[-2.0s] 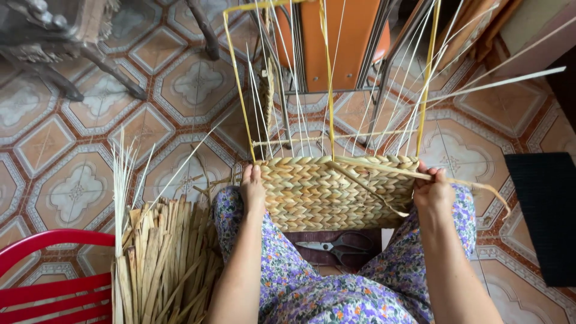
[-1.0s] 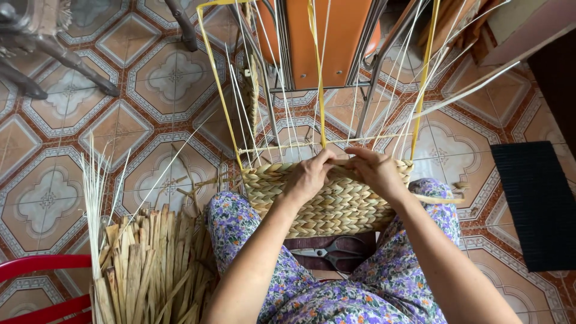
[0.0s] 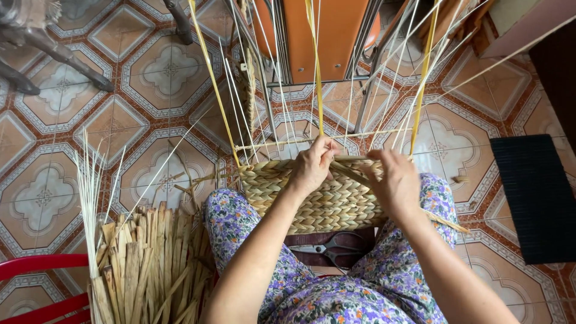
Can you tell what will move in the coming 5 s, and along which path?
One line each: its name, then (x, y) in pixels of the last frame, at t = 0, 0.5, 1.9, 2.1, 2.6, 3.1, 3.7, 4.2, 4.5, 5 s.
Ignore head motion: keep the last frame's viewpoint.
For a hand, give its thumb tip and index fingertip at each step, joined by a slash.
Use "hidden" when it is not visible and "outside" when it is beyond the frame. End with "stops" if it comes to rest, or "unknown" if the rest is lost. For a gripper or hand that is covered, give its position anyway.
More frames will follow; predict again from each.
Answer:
woven straw panel on yellow frame: (322, 192) (324, 190) (324, 188) (323, 189) (323, 191) (325, 188) (340, 184) (337, 180) (335, 181) (326, 188)
long dried straw strand: (396, 193) (420, 135) (364, 167) (372, 162) (361, 148) (371, 152) (385, 163) (384, 157) (382, 159) (368, 171)
thin dried straw strand: hidden hidden hidden hidden hidden hidden hidden hidden (164, 268) (294, 215)
left hand: (332, 148)/(333, 147) (344, 152)/(338, 157) (339, 154)/(335, 149) (345, 148)/(341, 141) (348, 150)/(346, 150) (351, 149)/(356, 149) (342, 165)/(341, 150) (181, 262)/(180, 259) (175, 276)/(178, 274) (326, 197)/(323, 185)
right hand: (365, 163)/(374, 156) (352, 156)/(355, 148) (368, 158)/(370, 154) (367, 182)/(375, 174) (370, 155)/(366, 152) (376, 154)/(376, 141) (401, 164)/(403, 158) (410, 171)/(408, 170) (403, 176)/(404, 175) (356, 199)/(351, 181)

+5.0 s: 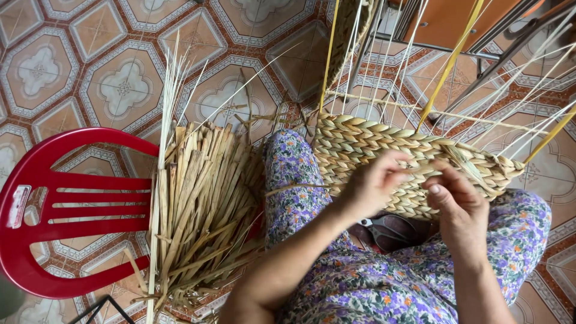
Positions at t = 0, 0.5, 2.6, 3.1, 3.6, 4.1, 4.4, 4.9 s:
woven straw panel on yellow frame: (407, 164) (408, 164) (390, 162) (391, 162) (394, 163) stops
thin dried straw strand: (360, 180) (209, 185) hidden hidden hidden hidden hidden hidden
dried straw strand with hooked tip: hidden hidden outside (526, 170) (527, 171) outside (497, 138) (544, 161)
left hand: (403, 172)/(405, 160) (213, 168)/(224, 177) (425, 152)/(425, 147) (435, 142)/(433, 139) (444, 135)/(440, 130) (451, 149)/(453, 147) (441, 140)/(441, 137) (450, 141)/(450, 140)
right hand: (435, 186)/(436, 166) (511, 179)/(506, 183) (574, 171)/outside (458, 144)/(461, 138) (461, 151)/(471, 148) (508, 147)/(512, 146) (474, 150)/(473, 146) (509, 160)/(495, 158)

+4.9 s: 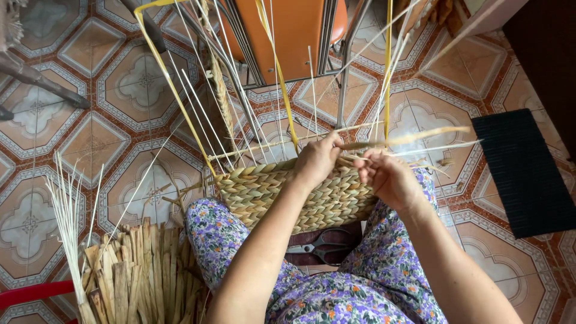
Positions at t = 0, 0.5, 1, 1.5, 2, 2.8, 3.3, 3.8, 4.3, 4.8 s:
dried straw strand with hooked tip: (405, 139) (395, 159) (396, 156) (406, 136) (411, 129) (372, 153) (392, 155) (385, 106) (426, 133) (390, 151)
left hand: (339, 147)/(339, 146) (341, 144)/(344, 146) (343, 137)/(341, 139) (346, 148)/(341, 146) (349, 147)/(351, 134) (353, 148)/(353, 142) (350, 148)/(347, 137) (357, 147)/(354, 147) (360, 144)/(361, 147) (362, 139)/(364, 144)
right hand: (378, 151)/(368, 153) (375, 155)/(380, 152) (364, 162)/(370, 157) (365, 155)/(363, 150) (383, 146)/(375, 146) (371, 154)/(381, 148) (379, 167)/(382, 159) (374, 144)/(376, 143) (395, 141)/(385, 137) (394, 153)/(401, 153)

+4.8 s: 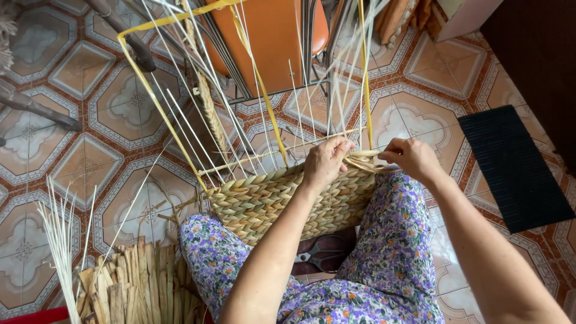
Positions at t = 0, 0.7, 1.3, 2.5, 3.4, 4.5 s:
dried straw strand with hooked tip: (378, 155) (432, 151) (394, 113) (386, 149) (369, 158) hidden
left hand: (349, 145)/(353, 148) (366, 157)/(365, 157) (356, 154)/(355, 148) (352, 154)/(352, 143) (361, 150)/(358, 149) (373, 156)/(372, 144)
right hand: (383, 156)/(390, 156) (372, 157)/(376, 153) (366, 150)/(363, 148) (385, 170)/(391, 162) (372, 136)/(363, 129) (397, 152)/(388, 146)

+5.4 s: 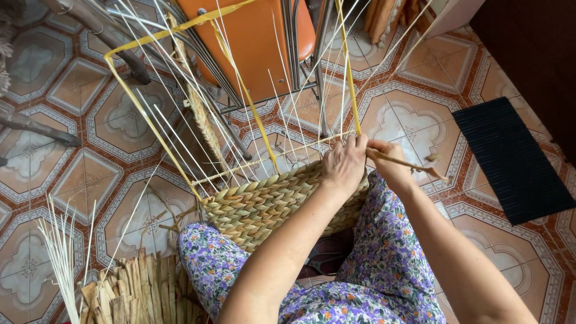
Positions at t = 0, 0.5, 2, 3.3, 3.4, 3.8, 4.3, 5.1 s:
dried straw strand with hooked tip: (405, 163) (423, 140) (383, 133) (355, 177) (352, 179) (350, 163) (347, 143) (351, 167)
left hand: (361, 147)/(359, 142) (361, 143)/(355, 146) (366, 195)/(362, 186) (334, 167)/(327, 176) (334, 171)/(327, 178) (344, 161)/(341, 162) (338, 159)/(343, 147) (354, 169)/(357, 155)
right hand: (367, 151)/(364, 148) (363, 159)/(355, 154) (362, 145)/(365, 144) (362, 145)/(362, 142) (361, 141)/(363, 140) (364, 147)/(359, 141) (352, 148)/(354, 144) (353, 149)/(351, 142)

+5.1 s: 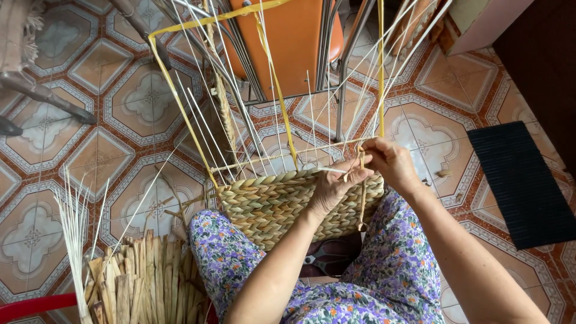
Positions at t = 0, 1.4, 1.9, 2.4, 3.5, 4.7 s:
woven straw panel on yellow frame: (301, 202) (315, 198) (313, 201) (307, 200) (302, 201) (301, 201)
dried straw strand with hooked tip: (362, 171) (363, 178) (362, 178) (355, 183) hidden hidden
flat dried straw strand: hidden hidden (154, 290) (163, 267) (285, 185) (282, 183)
left hand: (366, 172)/(370, 160) (215, 237)/(213, 230) (164, 286)/(165, 285) (163, 266)/(159, 261) (362, 167)/(361, 160) (370, 180)/(358, 153)

